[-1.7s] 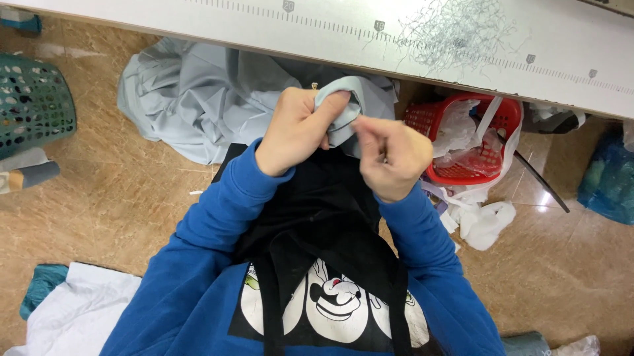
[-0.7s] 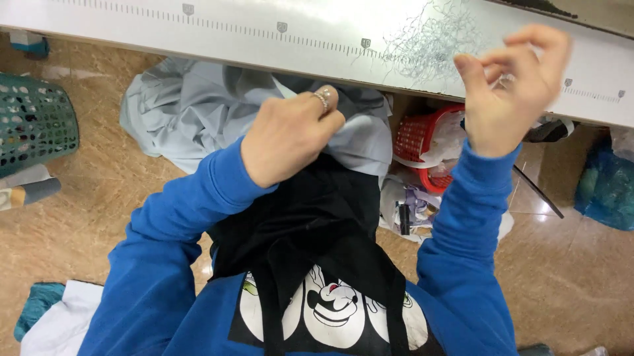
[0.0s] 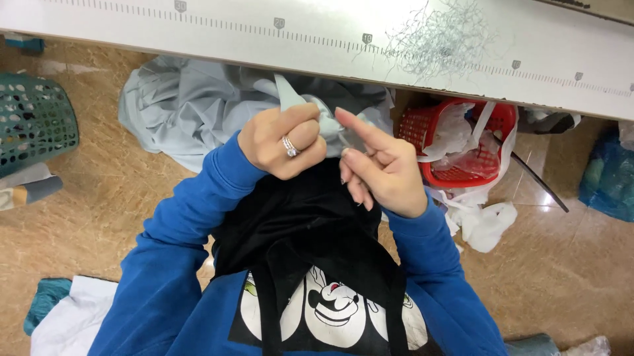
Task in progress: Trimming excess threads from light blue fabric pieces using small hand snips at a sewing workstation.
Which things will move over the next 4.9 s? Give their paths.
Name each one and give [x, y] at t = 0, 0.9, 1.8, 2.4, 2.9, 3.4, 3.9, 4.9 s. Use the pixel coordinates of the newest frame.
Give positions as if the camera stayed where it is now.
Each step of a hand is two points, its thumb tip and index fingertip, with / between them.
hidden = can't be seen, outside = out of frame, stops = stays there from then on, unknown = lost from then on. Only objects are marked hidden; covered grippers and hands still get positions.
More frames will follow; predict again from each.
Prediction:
light blue fabric garment: [254, 101] [256, 101] [256, 111] [259, 103] [253, 114] [252, 114] [252, 113] [258, 110]
small metal thread snips: [361, 148] [386, 149] [376, 160] [535, 68] [360, 162] [357, 160] [357, 160] [369, 176]
left hand: [312, 125]/[308, 143] [316, 138]/[310, 146] [332, 144]/[346, 134] [303, 183]/[289, 174] [331, 120]/[315, 154] [330, 119]/[314, 154] [329, 118]/[315, 153] [344, 132]/[339, 147]
right hand: [350, 153]/[342, 112] [353, 150]/[358, 110] [351, 142]/[354, 153] [503, 48]/[518, 24] [351, 163]/[341, 132] [347, 163]/[340, 131] [348, 162]/[340, 131] [350, 150]/[351, 159]

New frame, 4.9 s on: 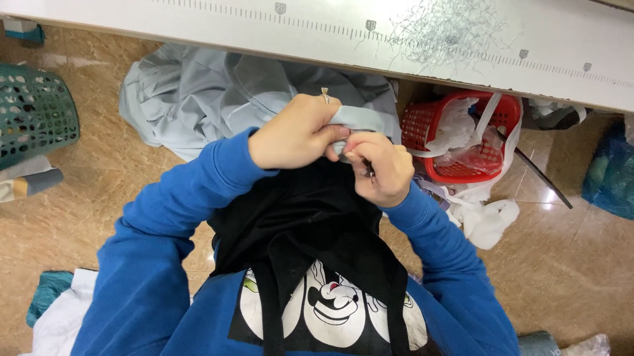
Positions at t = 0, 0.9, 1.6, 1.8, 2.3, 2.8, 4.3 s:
small metal thread snips: [369, 170] [495, 92] [359, 155] [377, 146] [392, 156] [382, 157] [369, 157]
left hand: [345, 126]/[340, 141] [298, 106]/[297, 144] [304, 120]/[303, 151] [321, 130]/[309, 152] [321, 125]/[321, 133] [338, 123]/[354, 122] [332, 113]/[332, 141]
right hand: [351, 144]/[352, 152] [468, 83]/[488, 43] [347, 157]/[348, 109] [359, 153]/[363, 107] [373, 125]/[374, 127] [365, 132]/[365, 143] [359, 160]/[353, 123]

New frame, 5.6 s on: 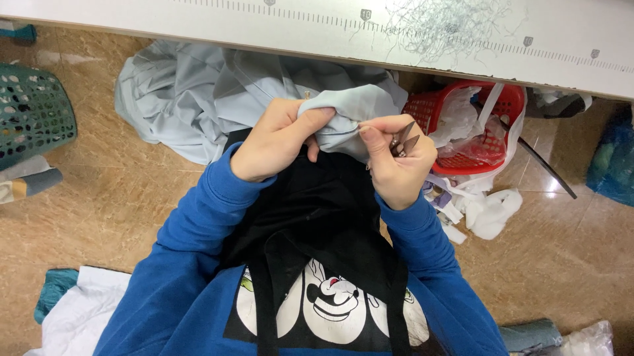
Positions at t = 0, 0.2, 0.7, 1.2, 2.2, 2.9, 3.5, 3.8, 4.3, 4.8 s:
small metal thread snips: [401, 142] [389, 147] [513, 109] [530, 60] [376, 137] [392, 137] [523, 53] [545, 57] [377, 147] [373, 146]
left hand: [326, 109]/[334, 133] [342, 130]/[344, 133] [345, 155]/[351, 154] [329, 112]/[331, 137] [335, 141]/[328, 152] [326, 121]/[349, 121] [301, 130]/[296, 135] [332, 125]/[321, 148] [336, 105]/[350, 123] [335, 104]/[349, 125]
right hand: [367, 123]/[368, 120] [367, 127]/[367, 139] [486, 73]/[473, 83] [495, 45]/[521, 9] [370, 141]/[364, 102] [366, 130]/[365, 142] [511, 35]/[512, 21] [507, 40]/[524, 15] [366, 151]/[357, 114] [363, 150]/[354, 114]

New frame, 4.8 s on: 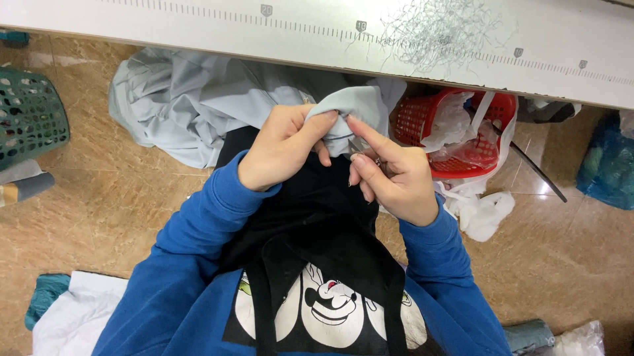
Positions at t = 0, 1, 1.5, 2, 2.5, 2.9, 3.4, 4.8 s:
small metal thread snips: [369, 153] [382, 159] [525, 84] [428, 150] [365, 161] [362, 160] [362, 164] [383, 168]
left hand: [331, 112]/[344, 132] [343, 124]/[345, 137] [332, 161]/[339, 158] [333, 140]/[342, 149] [333, 160]/[329, 163] [332, 159]/[326, 164] [331, 157]/[329, 163] [321, 157]/[332, 153]
right hand: [359, 157]/[350, 122] [356, 140]/[360, 147] [506, 51]/[505, 48] [435, 117]/[433, 71] [360, 166]/[342, 130] [357, 165]/[340, 128] [352, 170]/[336, 127] [348, 163]/[350, 173]

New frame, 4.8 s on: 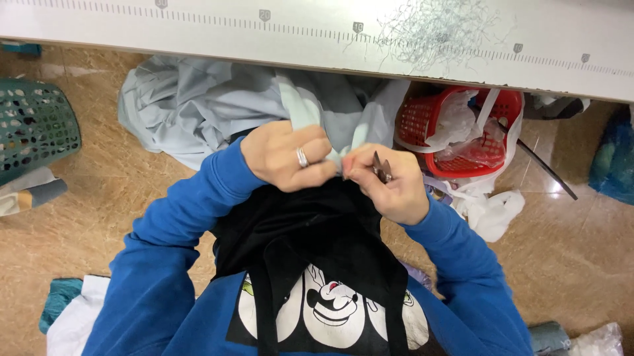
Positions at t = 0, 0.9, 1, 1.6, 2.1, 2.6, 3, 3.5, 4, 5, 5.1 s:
light blue fabric garment: [258, 107] [249, 106] [250, 107] [249, 109] [250, 110] [251, 110] [251, 106] [242, 105] [250, 106] [257, 108] [257, 108]
small metal thread snips: [382, 169] [407, 152] [364, 154] [363, 158] [371, 160] [381, 153] [440, 114] [525, 58] [374, 156] [387, 166] [391, 167]
left hand: [320, 160]/[331, 156] [339, 120]/[319, 145] [337, 116]/[328, 149] [333, 125]/[327, 153] [331, 130]/[331, 150] [339, 129]/[341, 130] [332, 141]/[338, 151] [346, 135]/[337, 150] [337, 151]/[332, 158] [338, 162]/[333, 165] [337, 157]/[331, 162]
right hand: [348, 165]/[350, 175] [400, 144]/[393, 103] [364, 166]/[353, 132] [358, 164]/[347, 135] [357, 161]/[349, 134] [359, 129]/[360, 135] [373, 140]/[368, 146] [503, 34]/[500, 21] [376, 160]/[362, 123] [351, 152]/[347, 142] [358, 142]/[355, 140]

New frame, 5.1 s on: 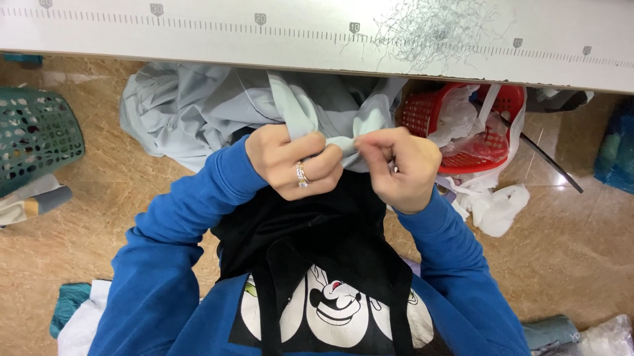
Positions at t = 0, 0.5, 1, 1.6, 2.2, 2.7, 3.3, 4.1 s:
small metal thread snips: [393, 165] [386, 173] [552, 68] [379, 166] [368, 159] [370, 159] [392, 154] [556, 88]
left hand: [338, 157]/[332, 162] [333, 155]/[333, 161] [305, 137]/[310, 142] [334, 121]/[340, 141] [327, 123]/[337, 141] [326, 124]/[339, 137] [339, 133]/[343, 139] [345, 172]/[337, 169]
right hand: [359, 141]/[356, 139] [356, 161]/[363, 173] [539, 43]/[531, 45] [375, 172]/[362, 145] [361, 161]/[349, 132] [360, 162]/[347, 134] [363, 131]/[366, 129] [519, 47]/[518, 55]

